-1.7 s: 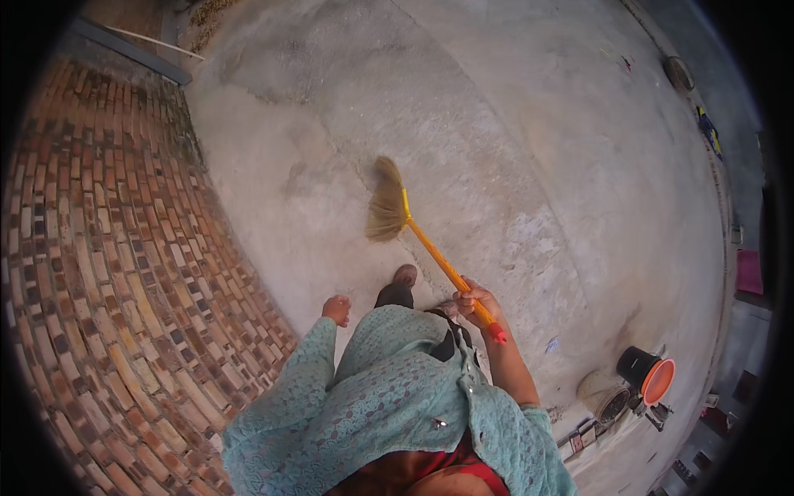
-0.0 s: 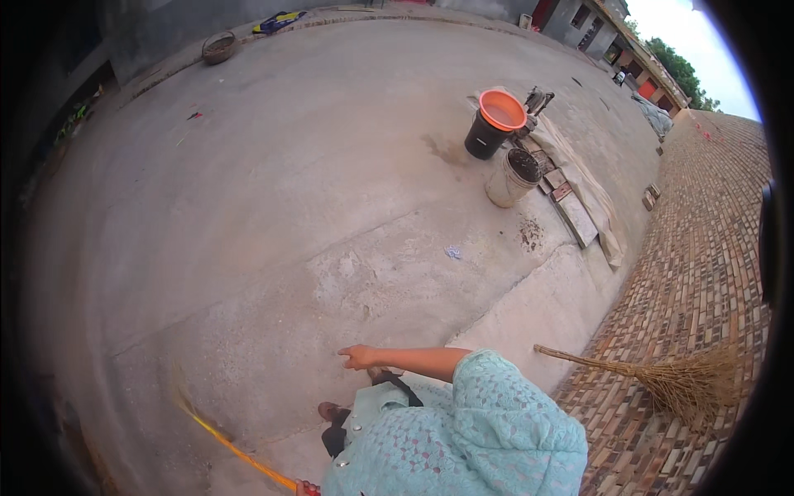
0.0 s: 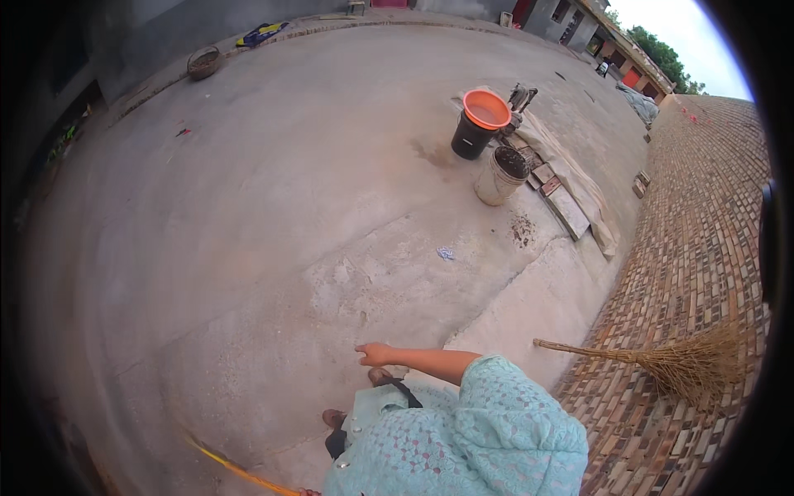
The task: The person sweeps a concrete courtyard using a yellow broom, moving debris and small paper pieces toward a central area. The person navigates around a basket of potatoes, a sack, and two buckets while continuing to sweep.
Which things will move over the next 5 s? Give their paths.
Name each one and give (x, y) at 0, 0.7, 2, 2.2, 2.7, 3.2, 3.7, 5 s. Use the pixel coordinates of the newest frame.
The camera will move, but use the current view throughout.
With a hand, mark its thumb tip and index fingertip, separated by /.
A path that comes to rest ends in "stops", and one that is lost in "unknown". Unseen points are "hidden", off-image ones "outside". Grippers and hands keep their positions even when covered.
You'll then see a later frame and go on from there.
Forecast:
yellow-handled broom: (238, 470) (268, 464) (221, 475) outside (255, 458) (225, 453) outside (177, 406)
left hand: (302, 481)/(308, 484) (288, 454)/(292, 459) outside outside (306, 461)/(307, 463) (283, 483)/(282, 478) (269, 492)/(272, 494) (227, 425)/(229, 427)
right hand: (357, 369)/(349, 356) (406, 376)/(402, 366) (379, 364)/(374, 355) (375, 365)/(368, 356) (380, 364)/(375, 358) (367, 366)/(362, 358) (306, 398)/(298, 391) (345, 343)/(344, 340)

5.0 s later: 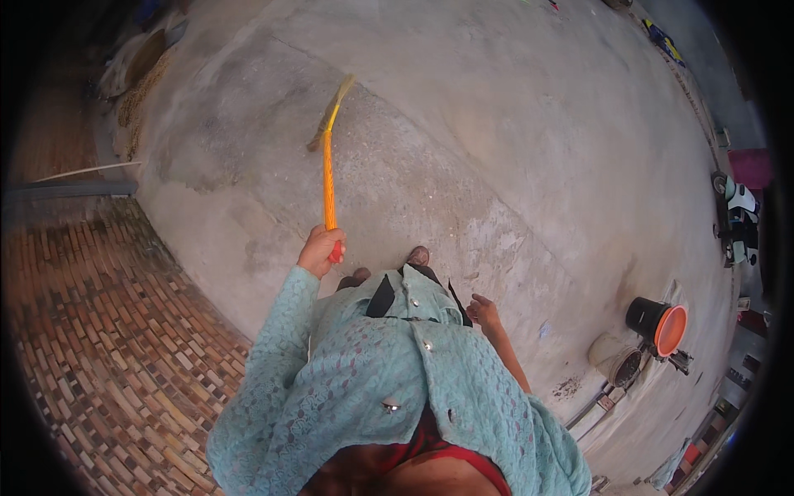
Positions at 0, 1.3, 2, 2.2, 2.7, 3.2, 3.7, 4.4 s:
yellow-handled broom: (328, 161) (299, 111) (325, 107) (329, 109) (326, 114) (323, 115) (324, 115) (364, 100)
left hand: (343, 234)/(341, 236) (308, 160)/(307, 161) (329, 150)/(328, 149) (337, 156)/(337, 156) (339, 155)/(339, 156) (342, 156)/(343, 157) (345, 157)/(346, 159) (380, 142)/(380, 144)
right hand: (472, 303)/(472, 296) (467, 212)/(470, 206) (467, 203)/(469, 199) (474, 209)/(475, 205) (474, 196)/(474, 194) (472, 190)/(473, 188) (469, 183)/(470, 185) (461, 178)/(464, 174)

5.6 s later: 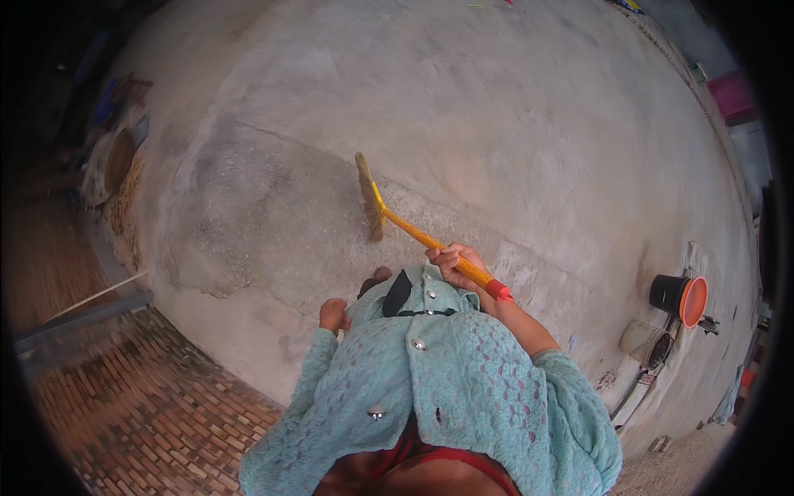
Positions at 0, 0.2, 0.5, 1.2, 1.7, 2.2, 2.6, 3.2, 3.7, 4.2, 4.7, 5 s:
yellow-handled broom: (409, 229) (428, 244) (495, 235) (485, 168) (425, 177) (504, 150) (419, 101) (468, 121) (542, 89) (433, 52) (484, 48) (529, 22)
left hand: (344, 300)/(345, 301) (346, 304)/(347, 305) (339, 305)/(341, 304) (340, 306)/(340, 305) (337, 323)/(338, 324) (354, 256)/(354, 258) (338, 250)/(339, 253) (341, 248)/(341, 249) (345, 226)/(344, 229) (341, 208)/(337, 210) (370, 149)/(370, 155) (369, 125)/(368, 130)
right hand: (449, 250)/(440, 251) (467, 256)/(459, 257) (528, 255)/(521, 255) (507, 229)/(495, 214) (459, 198)/(452, 196) (518, 175)/(513, 172) (469, 150)/(449, 140) (504, 143)/(498, 141) (545, 123)/(541, 116) (470, 85)/(455, 80) (524, 62)/(517, 61) (541, 38)/(537, 36)

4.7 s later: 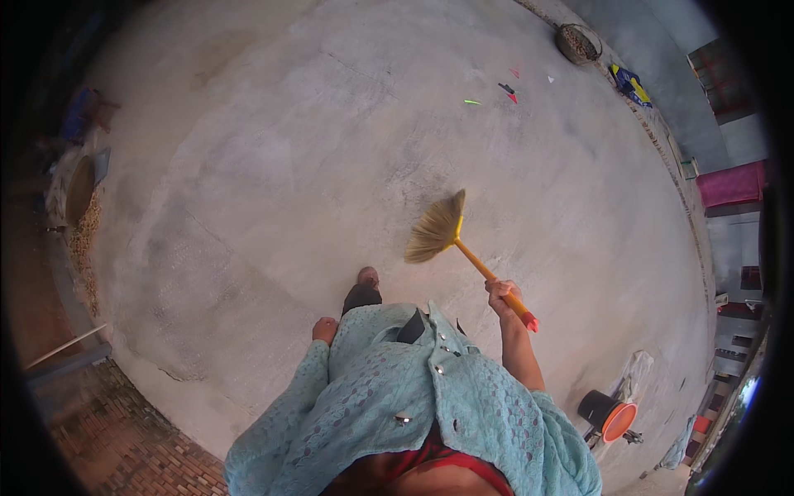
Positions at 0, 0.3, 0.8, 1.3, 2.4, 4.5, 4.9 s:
yellow-handled broom: (469, 254) (528, 242) (458, 141) (493, 172) (526, 90) (463, 38) (465, 67)
left hand: (334, 322)/(333, 324) (336, 299)/(333, 300) (331, 297)/(327, 299) (346, 293)/(340, 294) (517, 135)/(517, 147) (449, 69)/(447, 70) (454, 98)/(453, 97)
right hand: (503, 282)/(497, 279) (531, 272)/(528, 266) (485, 187)/(472, 177) (519, 207)/(514, 203) (506, 124)/(505, 120) (532, 224)/(529, 223) (534, 232)/(531, 233)

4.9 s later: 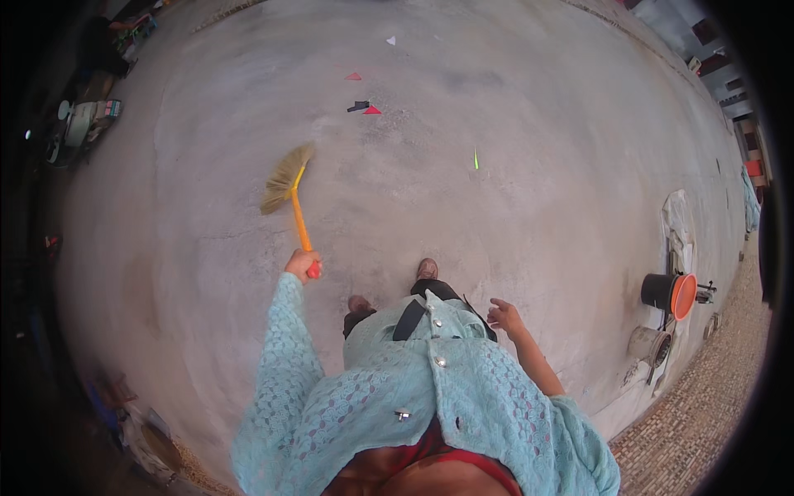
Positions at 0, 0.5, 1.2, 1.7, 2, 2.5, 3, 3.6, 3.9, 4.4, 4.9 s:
yellow-handled broom: (296, 206) (431, 222) (412, 210) (364, 219) (359, 225) (335, 212) (337, 240) (483, 223) (503, 209) (369, 162) (340, 145)
left hand: (319, 258)/(318, 258) (392, 286)/(399, 282) (361, 286)/(359, 280) (379, 257)/(371, 212) (368, 291)/(348, 257) (355, 305)/(337, 273) (358, 297)/(367, 281) (345, 303)/(350, 297) (304, 321)/(307, 314) (313, 355)/(315, 354) (288, 286)/(289, 283)
right hand: (491, 311)/(491, 302) (454, 209)/(454, 191) (396, 254)/(395, 251) (369, 263)/(366, 264) (365, 268)/(365, 267) (339, 261)/(329, 250) (343, 274)/(340, 276) (513, 242)/(504, 238) (510, 239)/(508, 227) (421, 216)/(408, 185) (389, 146)/(384, 144)

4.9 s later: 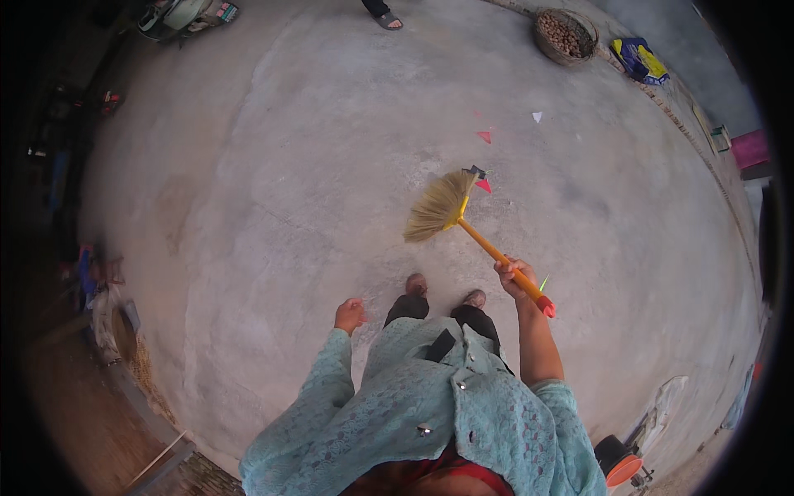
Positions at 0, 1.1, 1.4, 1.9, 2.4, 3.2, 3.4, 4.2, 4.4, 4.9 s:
yellow-handled broom: (475, 234) (571, 206) (525, 196) (483, 230) (569, 263) (515, 209) (513, 213) (585, 175) (539, 143) (559, 175)
left hand: (360, 306)/(362, 302) (447, 259)/(450, 250) (426, 270)/(427, 261) (413, 291)/(411, 283) (429, 267)/(428, 259) (441, 265)/(442, 252) (402, 295)/(399, 285) (424, 234)/(424, 233) (421, 219)/(421, 217) (408, 235)/(406, 239)
right hand: (511, 264)/(507, 257) (570, 261)/(569, 236) (534, 259)/(528, 227) (503, 260)/(497, 243) (579, 289)/(576, 286) (536, 250)/(529, 233) (528, 237)/(528, 229) (604, 232)/(603, 216) (579, 203)/(570, 185) (580, 210)/(582, 205)

